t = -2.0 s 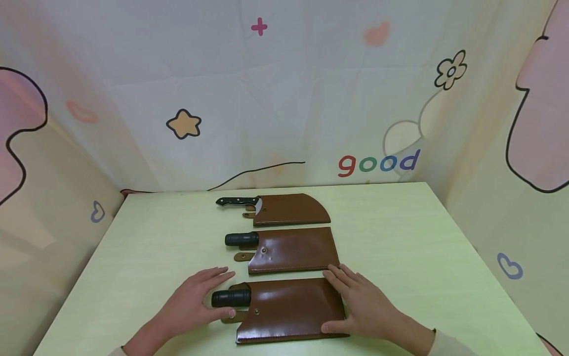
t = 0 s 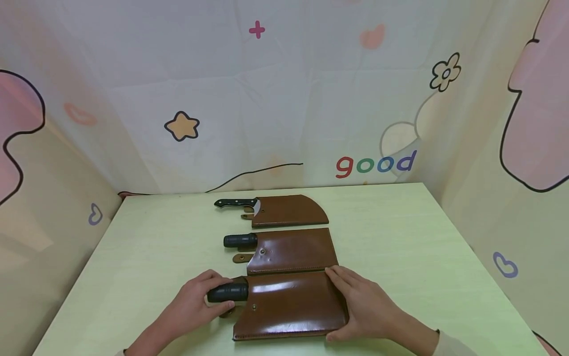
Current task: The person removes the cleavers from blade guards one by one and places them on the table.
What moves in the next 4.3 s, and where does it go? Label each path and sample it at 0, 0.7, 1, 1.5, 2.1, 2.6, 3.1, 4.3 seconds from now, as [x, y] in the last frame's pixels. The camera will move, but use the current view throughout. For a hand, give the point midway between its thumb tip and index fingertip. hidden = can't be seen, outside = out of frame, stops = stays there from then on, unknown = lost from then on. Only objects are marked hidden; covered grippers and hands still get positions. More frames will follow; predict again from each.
large brown leather blade guard: [290, 306] [288, 303] [287, 304] [288, 306] [294, 304] [298, 302] [305, 304] [319, 300]
left hand: [242, 286] [245, 281] [244, 282] [243, 284] [237, 283] [232, 281] [226, 282] [214, 281]
right hand: [325, 292] [325, 290] [325, 291] [327, 293] [330, 292] [335, 290] [341, 291] [354, 290]

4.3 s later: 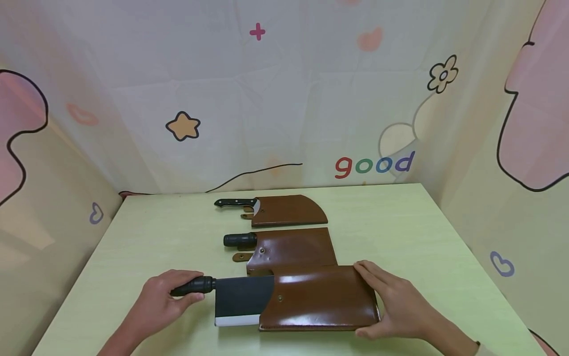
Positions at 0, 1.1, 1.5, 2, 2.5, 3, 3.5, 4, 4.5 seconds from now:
large black-handled cleaver: [230, 298] [228, 299] [220, 299] [212, 308] [211, 316] stops
large brown leather blade guard: [318, 299] [336, 300] [346, 297] [355, 301] [355, 308] stops
left hand: [214, 279] [200, 281] [189, 282] [183, 291] [183, 296] [186, 299] [187, 301] [188, 296] [201, 267]
right hand: [353, 288] [370, 291] [380, 290] [388, 294] [386, 298] [385, 301] [381, 300] [381, 299] [369, 278]

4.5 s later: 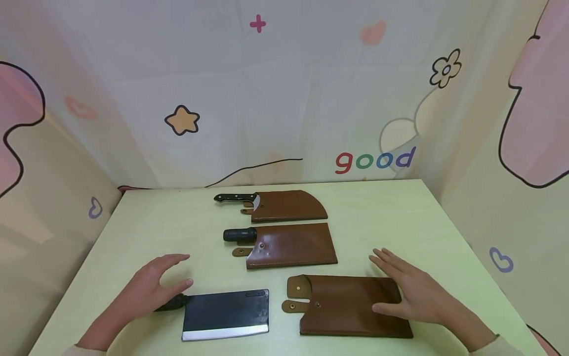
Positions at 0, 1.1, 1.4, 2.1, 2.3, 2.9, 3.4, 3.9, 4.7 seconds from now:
left hand: [201, 262] [243, 231] [245, 229] [250, 229] [251, 229] [248, 231] [248, 231] [248, 229] [248, 225]
right hand: [368, 274] [324, 235] [320, 235] [315, 239] [315, 240] [315, 240] [316, 240] [319, 235] [320, 233]

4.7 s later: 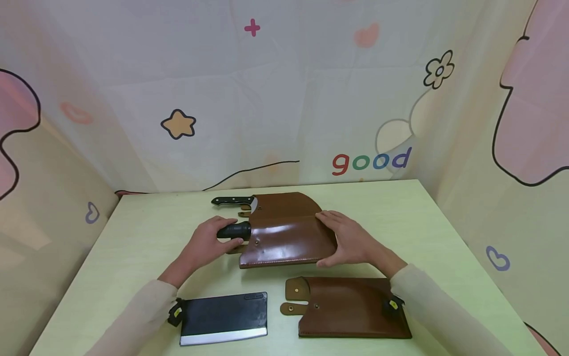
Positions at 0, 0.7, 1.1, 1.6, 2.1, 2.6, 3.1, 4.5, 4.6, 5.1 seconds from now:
medium black-handled cleaver: [236, 230] [236, 235] [236, 236] [236, 237] [236, 238] [238, 239] [239, 241] [239, 247] stops
medium brown leather blade guard: [288, 242] [288, 246] [288, 247] [287, 248] [290, 249] [293, 249] hidden [302, 249] stops
left hand: [246, 227] [246, 232] [246, 235] [245, 236] [242, 235] stops

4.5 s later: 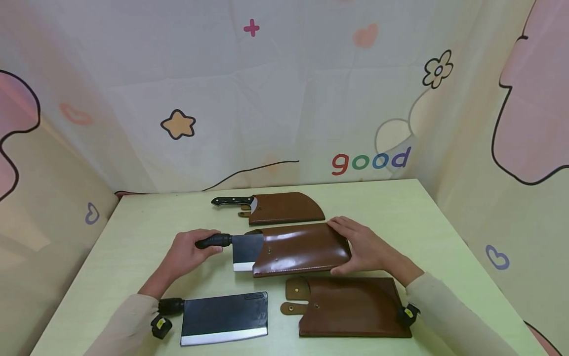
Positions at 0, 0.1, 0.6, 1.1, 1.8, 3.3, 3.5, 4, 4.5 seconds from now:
medium black-handled cleaver: [239, 247] [239, 247] [237, 247] [236, 248] [232, 247] [226, 249] [221, 250] [218, 257] [219, 257]
medium brown leather blade guard: [302, 249] [302, 249] [304, 249] [310, 247] [310, 242] [328, 244] [333, 243] [335, 249] [333, 248]
right hand: [329, 242] [329, 242] [331, 241] [336, 242] [338, 241] [357, 239] [363, 240] [361, 242] [357, 244]

